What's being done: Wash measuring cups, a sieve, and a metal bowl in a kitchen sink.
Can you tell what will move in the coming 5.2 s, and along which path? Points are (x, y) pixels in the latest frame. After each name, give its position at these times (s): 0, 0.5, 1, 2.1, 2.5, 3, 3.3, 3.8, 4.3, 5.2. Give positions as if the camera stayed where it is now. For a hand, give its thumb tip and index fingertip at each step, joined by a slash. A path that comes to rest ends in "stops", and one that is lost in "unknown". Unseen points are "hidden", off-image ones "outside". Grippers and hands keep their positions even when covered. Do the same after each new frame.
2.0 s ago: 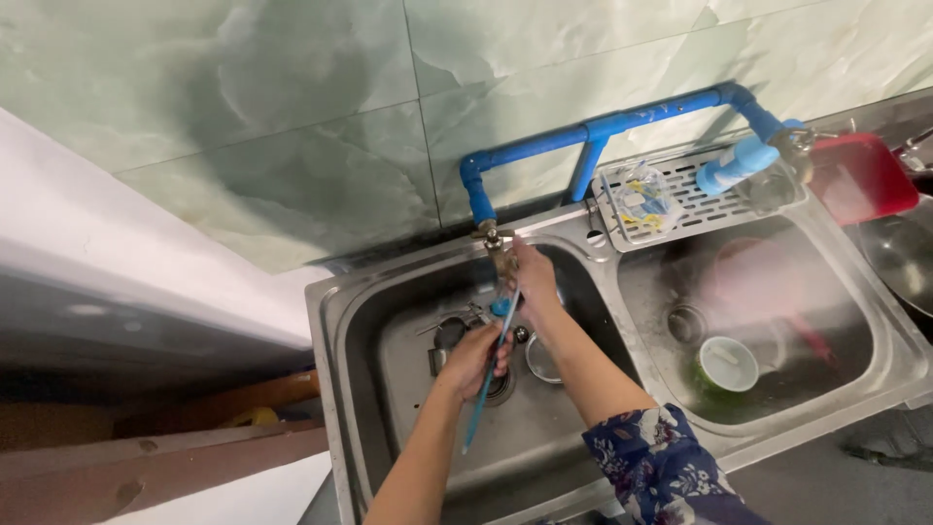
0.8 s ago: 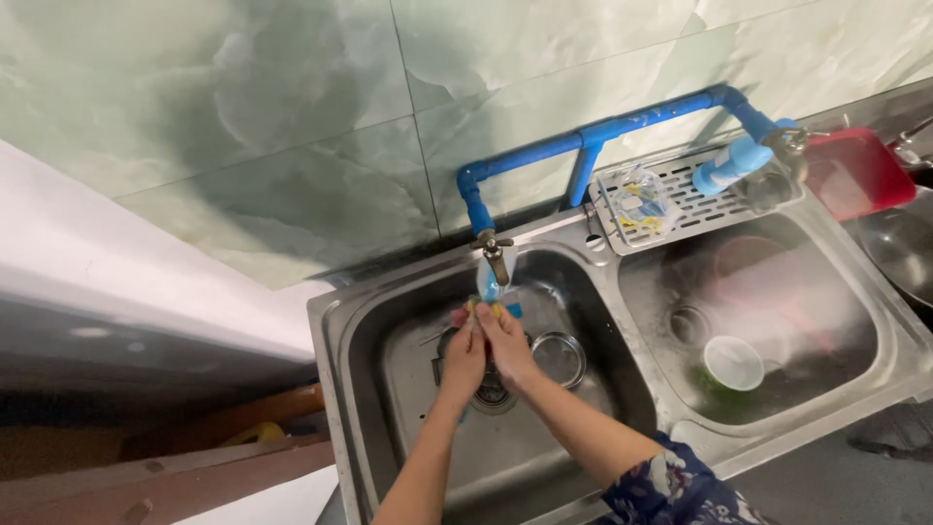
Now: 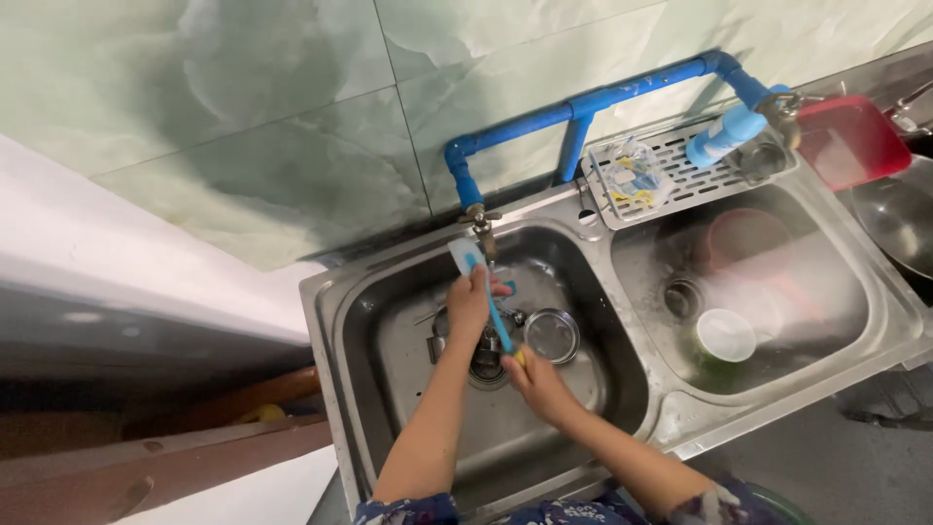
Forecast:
blue spatula with translucent head: (493, 312) (480, 352) (502, 324) (504, 325) (505, 325) (507, 317) (512, 327) (511, 313) (453, 286) (535, 282)
yellow sponge with green scouring side: (520, 357) hidden hidden (683, 198) stops
metal tap handle: (480, 219) (480, 219) (480, 219) (511, 245) (527, 258) (533, 265) (518, 290) stops
left hand: (478, 264)/(494, 281) (477, 276)/(500, 290) (483, 280)/(504, 317) (509, 268)/(506, 247) (488, 275)/(492, 270) (501, 280)/(504, 271) (500, 289)/(501, 275) (495, 292)/(497, 285) (412, 268)/(420, 266) (492, 254)/(490, 247)
right hand: (504, 360)/(514, 369) (493, 302)/(482, 271) (479, 284)/(485, 276) (456, 233)/(481, 209) (443, 259)/(458, 249) (492, 263)/(463, 237) (504, 277)/(496, 254) (511, 280)/(502, 302) (491, 308)/(506, 296) (572, 325)/(579, 308)

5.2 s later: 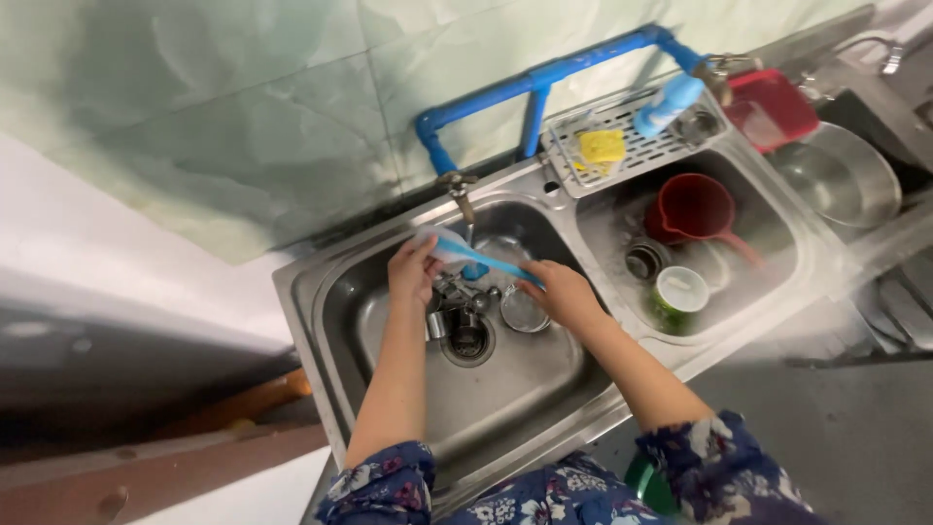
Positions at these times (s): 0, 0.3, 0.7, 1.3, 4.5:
blue spatula with translucent head: (478, 258) (495, 268) (472, 289) (480, 291) outside
left hand: (435, 240)/(432, 235) (430, 237)/(427, 229) (462, 258)/(457, 258) (458, 246)/(458, 255) unknown
right hand: (517, 288)/(521, 272) (533, 297)/(536, 284) (507, 316)/(506, 341) (516, 324)/(523, 345) outside

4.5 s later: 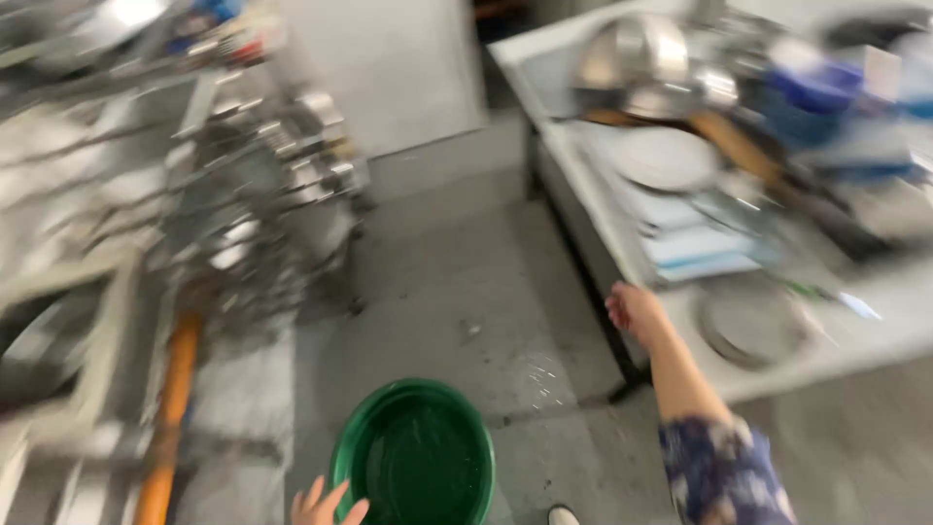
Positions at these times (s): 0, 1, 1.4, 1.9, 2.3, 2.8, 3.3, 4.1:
right hand: (613, 284)/(608, 294) outside outside outside outside outside outside outside

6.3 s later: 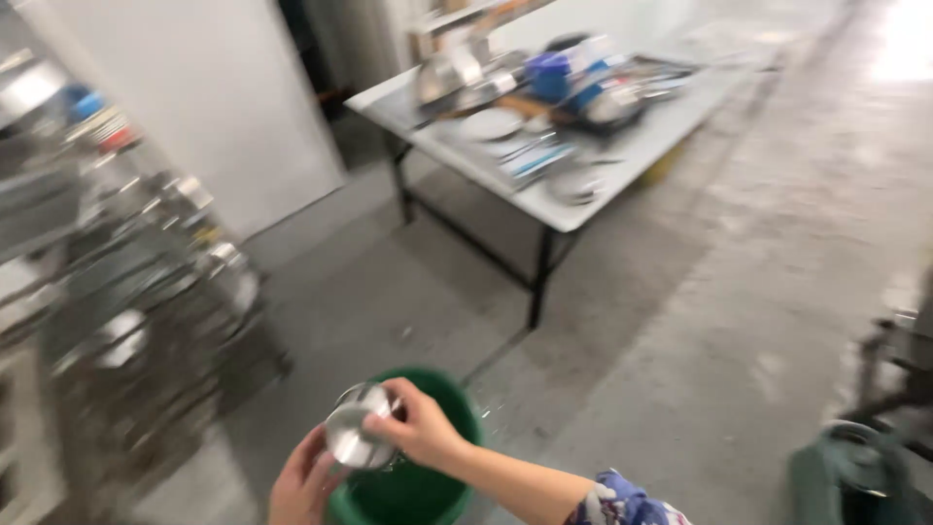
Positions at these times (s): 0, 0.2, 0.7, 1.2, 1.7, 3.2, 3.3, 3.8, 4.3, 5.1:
small round metal sieve: (364, 427) (477, 309) (533, 209) (497, 153) (496, 148) hidden hidden hidden hidden hidden
left hand: (326, 450)/(324, 423) (444, 337)/(441, 321) (528, 233)/(521, 232) (497, 174)/(491, 186) (513, 254)/(507, 252) outside outside outside outside outside
right hand: (367, 425)/(372, 399) (479, 310)/(479, 301) (561, 246)/(556, 245) (543, 211)/(538, 212) (527, 238)/(520, 240) outside outside outside outside outside

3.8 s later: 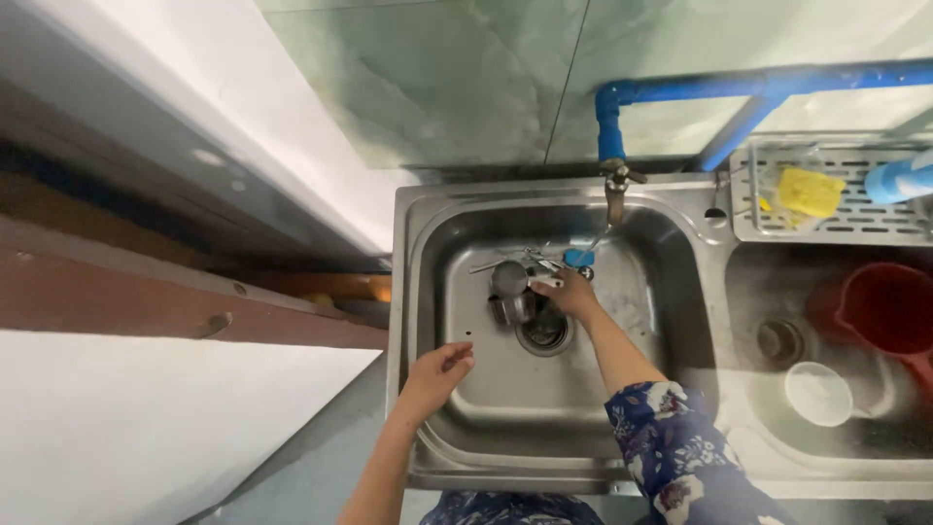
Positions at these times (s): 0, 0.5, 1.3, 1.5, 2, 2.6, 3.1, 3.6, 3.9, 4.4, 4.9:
yellow sponge with green scouring side: (809, 191) (809, 191) (809, 191) (809, 191) (809, 191) (760, 128) (771, 139) (587, 197) (624, 195) hidden hidden
set of metal measuring cups: (526, 298) (561, 266) (570, 256) (564, 259) (581, 252) (591, 272) (584, 260) (537, 273) (549, 258) (545, 254) (576, 275)
left hand: (470, 357)/(470, 344) (547, 247)/(546, 240) (580, 227)/(571, 227) (564, 206)/(569, 221) (587, 233)/(593, 256) (587, 254)/(593, 265) (588, 254)/(591, 260) (581, 242)/(576, 245) (587, 244)/(583, 244) (580, 244)/(575, 236) (583, 246)/(586, 261)
right hand: (535, 285)/(558, 276) (578, 261)/(578, 258) (587, 237)/(576, 234) (573, 246)/(564, 246) (724, 176)/(723, 154) (750, 142)/(757, 136) (759, 146)/(762, 143) (584, 219)/(586, 206) (614, 196)/(614, 183) (611, 222)/(593, 228) (611, 212)/(607, 215)

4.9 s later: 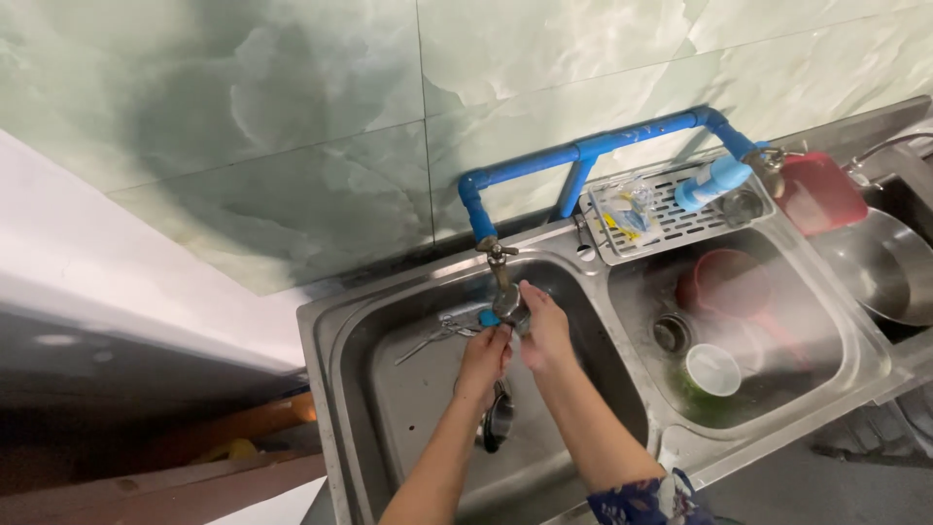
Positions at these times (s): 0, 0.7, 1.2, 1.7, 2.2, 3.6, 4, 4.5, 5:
yellow sponge with green scouring side: hidden hidden (500, 296) (504, 312) (508, 327) (600, 205) (638, 214) stops
set of metal measuring cups: (500, 360) (486, 347) (453, 364) (481, 338) (491, 364) (491, 342) (495, 358) (494, 343) (537, 325)
left hand: (503, 325)/(509, 340) (500, 331)/(498, 342) (493, 345)/(496, 347) (495, 332)/(493, 337) (484, 326)/(495, 339) (493, 330)/(490, 312) (491, 310)/(489, 296) (493, 312)/(484, 285) (470, 306)/(499, 322)
right hand: (525, 285)/(521, 288) (523, 281)/(511, 297) (478, 329)/(478, 320) (502, 295)/(495, 313) (538, 354)/(517, 318) (603, 206)/(607, 197) (500, 316)/(495, 297) (508, 341)/(505, 362) (540, 299)/(543, 327)

